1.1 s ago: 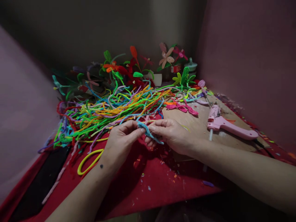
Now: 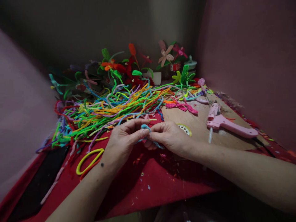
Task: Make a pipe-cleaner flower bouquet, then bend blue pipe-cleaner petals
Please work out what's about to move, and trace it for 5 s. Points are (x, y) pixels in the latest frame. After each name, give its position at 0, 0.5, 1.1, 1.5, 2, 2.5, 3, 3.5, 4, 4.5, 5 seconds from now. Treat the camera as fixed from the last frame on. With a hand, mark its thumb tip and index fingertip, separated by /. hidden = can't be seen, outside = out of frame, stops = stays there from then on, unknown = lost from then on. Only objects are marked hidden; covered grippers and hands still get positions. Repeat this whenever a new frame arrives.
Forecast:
light blue pipe cleaner: (147, 130) (145, 131) (152, 126) (154, 124) (157, 118) (156, 119) (152, 122) (151, 125) (150, 128) (150, 125) (151, 128)
left hand: (150, 131)/(150, 129) (150, 130)/(147, 135) (147, 135)/(146, 139) (141, 126)/(142, 137) (162, 131)/(156, 136) (161, 131)/(156, 132) (156, 130)/(151, 130) (155, 128)/(149, 133) (154, 131)/(152, 132) (153, 130)/(153, 127) (154, 131)/(153, 133)
right hand: (147, 138)/(149, 144) (149, 139)/(147, 145) (148, 128)/(155, 133) (150, 124)/(159, 131) (152, 116)/(158, 121) (153, 119)/(154, 121) (154, 119)/(154, 125) (151, 121)/(148, 125) (154, 122)/(149, 127) (152, 129)/(149, 122) (156, 130)/(149, 125)

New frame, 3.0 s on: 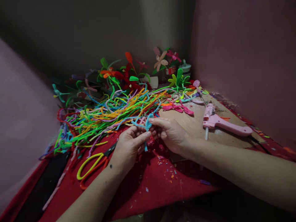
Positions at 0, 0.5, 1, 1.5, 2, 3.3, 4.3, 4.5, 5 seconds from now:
left hand: (152, 133)/(148, 133) (150, 130)/(146, 136) (149, 133)/(148, 134) (149, 132)/(149, 129) (150, 134)/(149, 136) (148, 134)/(145, 139) (148, 132)/(147, 128) (148, 132)/(146, 126) (147, 140)/(150, 138)
right hand: (149, 122)/(149, 127) (147, 124)/(144, 128) (149, 124)/(145, 130) (147, 131)/(145, 125) (153, 132)/(146, 128) (149, 126)/(145, 123) (145, 131)/(148, 134) (147, 132)/(148, 135) (148, 135)/(151, 140)

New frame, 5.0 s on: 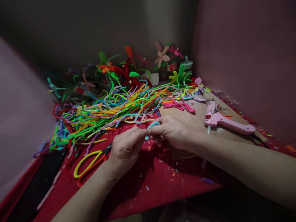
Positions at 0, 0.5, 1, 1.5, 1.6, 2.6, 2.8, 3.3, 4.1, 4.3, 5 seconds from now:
light blue pipe cleaner: (151, 126) (146, 130) (151, 127) (144, 133) (143, 135) (150, 124) (137, 113) (162, 97) (172, 110) stops
left hand: (148, 137)/(151, 135) (146, 133)/(145, 137) (146, 139)/(145, 140) (137, 128)/(145, 137) (143, 136)/(148, 150) (150, 133)/(147, 144) (140, 124)/(139, 130) (161, 107)/(155, 114) (166, 111)/(165, 113) (147, 99)/(146, 100) (146, 121)/(146, 119)
right hand: (149, 132)/(153, 137) (149, 130)/(146, 134) (151, 132)/(153, 137) (147, 133)/(146, 139) (148, 136)/(148, 141) (152, 124)/(151, 128) (141, 140)/(149, 146) (160, 99)/(160, 92) (181, 77)/(175, 84) (181, 75)/(176, 82) (154, 110)/(152, 112)

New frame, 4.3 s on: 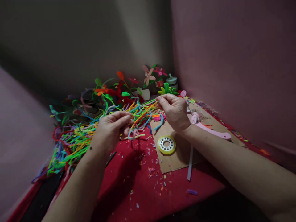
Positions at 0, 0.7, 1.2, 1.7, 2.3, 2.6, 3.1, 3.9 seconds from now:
light blue pipe cleaner: hidden hidden (130, 123) (136, 125) (132, 139) (131, 135) (133, 128) (135, 134)
left hand: (133, 120)/(134, 120) (138, 136)/(139, 134) (136, 136)/(138, 133) (134, 134)/(137, 128) (113, 121)/(114, 118) (131, 144)/(135, 130) (120, 128)/(124, 131) (114, 127)/(115, 125)
right hand: (159, 98)/(156, 103) (145, 126)/(144, 127) (150, 107)/(149, 111) (139, 121)/(139, 118) (137, 122)/(134, 124) (139, 121)/(137, 122) (145, 112)/(142, 116) (145, 115)/(142, 115)

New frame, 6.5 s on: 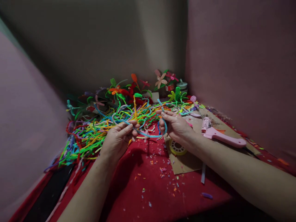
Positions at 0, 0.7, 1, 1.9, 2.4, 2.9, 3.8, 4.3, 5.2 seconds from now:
light blue pipe cleaner: (148, 136) (151, 134) (146, 129) (137, 125) (135, 127) (133, 125) (139, 129) (140, 128) (156, 135)
left hand: (135, 126)/(136, 124) (149, 135)/(151, 133) (143, 129)/(141, 130) (145, 129)/(146, 128) (144, 128)/(145, 127) (145, 130)/(145, 131) (148, 132)/(143, 139) (149, 134)/(147, 139) (145, 140)/(145, 145)
right hand: (161, 113)/(157, 113) (163, 112)/(161, 110) (156, 119)/(152, 119) (147, 137)/(147, 137) (148, 136)/(152, 135) (147, 140)/(147, 138) (148, 139)/(150, 141) (150, 139)/(152, 142) (149, 143)/(155, 146)

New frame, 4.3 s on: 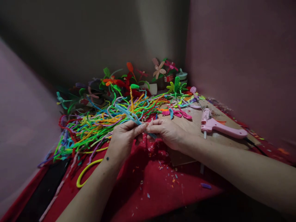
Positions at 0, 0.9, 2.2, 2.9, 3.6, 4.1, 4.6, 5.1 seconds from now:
light blue pipe cleaner: (136, 120) (153, 128) (141, 119) (145, 136) (147, 137) (145, 136) (146, 137) (151, 140)
left hand: (146, 126)/(144, 132) (142, 133)/(142, 138) (141, 128)/(139, 133) (141, 133)/(139, 138) (143, 130)/(141, 135) (145, 130)/(141, 137) (140, 126)/(138, 130) (145, 129)/(146, 132)
right hand: (147, 132)/(149, 135) (146, 135)/(152, 139) (145, 131)/(144, 134) (146, 129)/(137, 127) (144, 136)/(148, 141) (144, 136)/(147, 140) (142, 138)/(145, 145) (144, 139)/(148, 144)

